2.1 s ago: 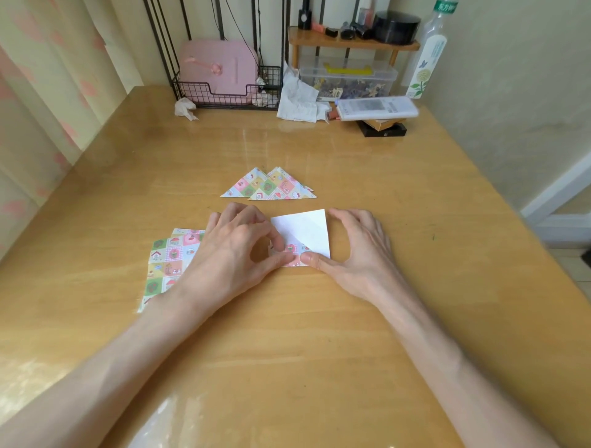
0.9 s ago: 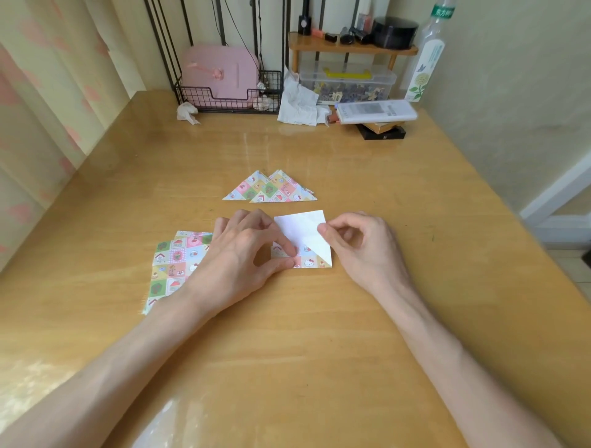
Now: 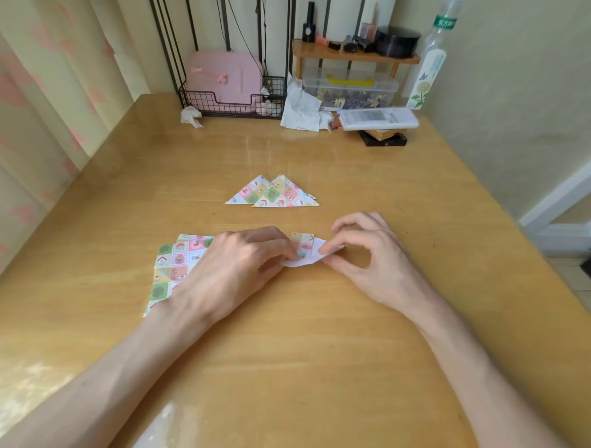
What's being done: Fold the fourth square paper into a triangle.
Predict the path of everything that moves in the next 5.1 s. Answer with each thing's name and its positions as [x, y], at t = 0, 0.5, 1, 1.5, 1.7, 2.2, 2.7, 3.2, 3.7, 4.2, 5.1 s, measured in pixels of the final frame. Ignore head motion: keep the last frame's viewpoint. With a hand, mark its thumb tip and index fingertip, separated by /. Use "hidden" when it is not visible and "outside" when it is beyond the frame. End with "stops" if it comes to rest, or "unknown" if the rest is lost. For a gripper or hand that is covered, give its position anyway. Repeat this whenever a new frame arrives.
left hand: [284, 261]/[292, 257] [297, 264]/[287, 267] [295, 252]/[274, 266] [294, 254]/[268, 269] [293, 253]/[269, 268] [296, 253]/[269, 267] [301, 264]/[289, 258] [287, 266]/[297, 257] [272, 261]/[295, 259] [293, 267]/[292, 258] [272, 250]/[295, 257]
right hand: [328, 260]/[322, 252] [318, 252]/[342, 268] [312, 246]/[315, 236] [311, 246]/[312, 245] [311, 246]/[312, 245] [307, 249]/[312, 251] [300, 250]/[314, 250] [296, 256]/[315, 250] [289, 264]/[314, 249] [289, 265]/[313, 246] [284, 267]/[312, 243]

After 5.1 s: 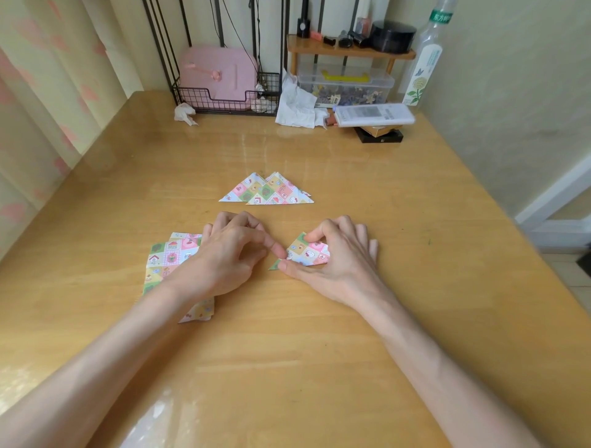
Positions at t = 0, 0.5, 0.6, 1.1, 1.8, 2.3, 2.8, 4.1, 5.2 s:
left hand: [266, 248]/[289, 255] [233, 261]/[300, 250] [228, 262]/[301, 251] [226, 259]/[296, 253] [287, 280]/[302, 260] [295, 293]/[300, 258] [294, 254]/[295, 255] [297, 260]/[299, 251] [295, 259]/[307, 243]
right hand: [278, 265]/[307, 241] [273, 267]/[303, 244] [274, 265]/[303, 244] [268, 267]/[303, 243] [266, 269]/[302, 244] [274, 266]/[304, 237] [296, 262]/[324, 208] [314, 252]/[330, 212] [333, 255]/[332, 220]

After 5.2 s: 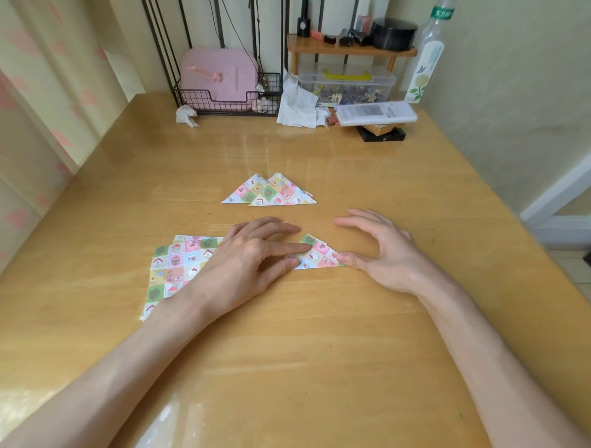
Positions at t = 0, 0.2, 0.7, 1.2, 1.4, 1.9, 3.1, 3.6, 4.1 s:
patterned origami paper with white back: [313, 254] [312, 252] [304, 239] [299, 235] [298, 231] [299, 231] [274, 235] [265, 197] [250, 194]
left hand: [297, 260]/[310, 244] [297, 260]/[303, 234] [299, 251]/[293, 219] [296, 245]/[293, 258] [296, 244]/[291, 260] [286, 239]/[283, 258] [268, 221]/[267, 224] [202, 184]/[205, 176] [206, 199]/[203, 184]
right hand: [335, 255]/[334, 220] [318, 263]/[318, 242] [315, 240]/[319, 223] [305, 246]/[305, 256] [304, 244]/[307, 257] [304, 242]/[305, 255] [307, 239]/[308, 242] [297, 202]/[297, 200] [271, 198]/[274, 195]

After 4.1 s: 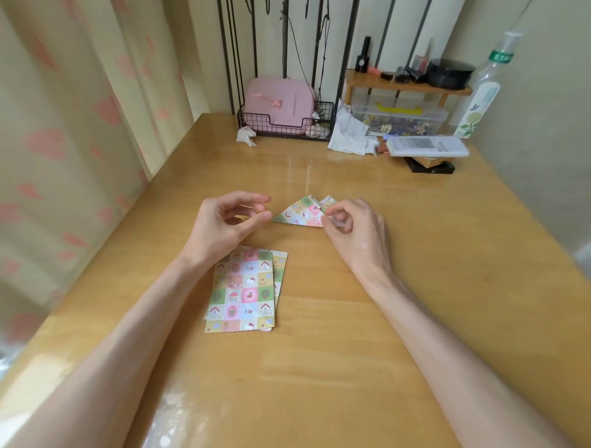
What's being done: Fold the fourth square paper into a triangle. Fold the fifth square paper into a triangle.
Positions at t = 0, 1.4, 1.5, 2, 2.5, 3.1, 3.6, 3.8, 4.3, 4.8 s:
patterned origami paper with white back: [243, 290] [250, 288] [251, 288] [249, 286] [257, 288] [275, 286] [346, 260] [355, 273] stops
left hand: [271, 215]/[268, 202] [272, 212]/[273, 202] [272, 212]/[273, 203] [268, 210]/[270, 201] [270, 210]/[271, 202] [271, 210]/[273, 202] [307, 252]/[315, 249] [317, 277]/[328, 274] [322, 280]/[332, 278] [344, 285]/[346, 283]
right hand: [325, 219]/[328, 217] [237, 296]/[255, 262] [236, 298]/[255, 269] [244, 291]/[247, 280] [246, 298]/[281, 278] [278, 286]/[296, 265] [378, 269]/[368, 258] [376, 290]/[368, 277] [376, 292]/[372, 287] [380, 289]/[376, 281]

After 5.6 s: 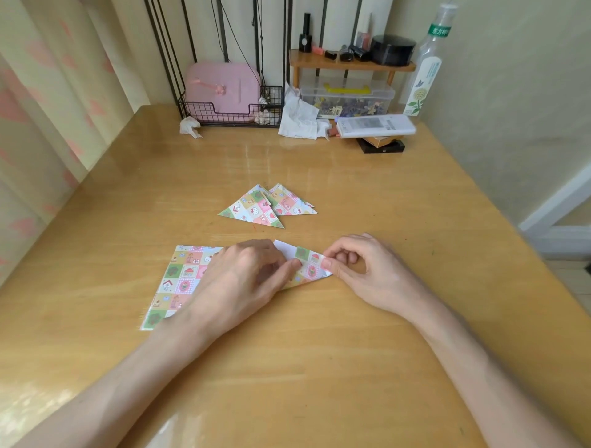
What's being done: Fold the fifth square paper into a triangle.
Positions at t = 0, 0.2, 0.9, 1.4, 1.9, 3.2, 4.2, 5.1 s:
left hand: [298, 262]/[279, 282] [302, 262]/[291, 260] [296, 268]/[297, 265] [296, 268]/[299, 266] [307, 259]/[288, 267] [307, 262]/[299, 258] stops
right hand: [325, 263]/[324, 265] [323, 262]/[324, 257] [322, 262]/[314, 255] [322, 261]/[313, 256] [323, 262]/[315, 258] [326, 260]/[326, 241] [344, 242]/[334, 240] [319, 261]/[324, 245]

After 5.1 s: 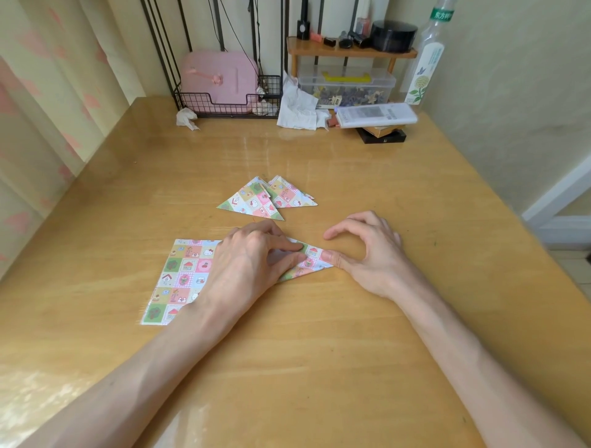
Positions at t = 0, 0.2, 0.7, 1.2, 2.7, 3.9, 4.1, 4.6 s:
patterned origami paper with white back: [307, 259] [306, 258] [306, 259] [304, 259] [291, 262] stops
left hand: [306, 255]/[298, 247] [306, 255]/[298, 247] [305, 253]/[299, 246] [307, 255]/[300, 245] [284, 284]/[300, 246] [264, 267]/[293, 236] [275, 271]/[295, 235] [280, 279]/[296, 237]
right hand: [320, 253]/[324, 237] [320, 253]/[323, 239] [310, 255]/[320, 240] [305, 259]/[310, 246] [280, 272]/[306, 257] [272, 277]/[303, 259] [277, 271]/[303, 260] [285, 264]/[303, 258]

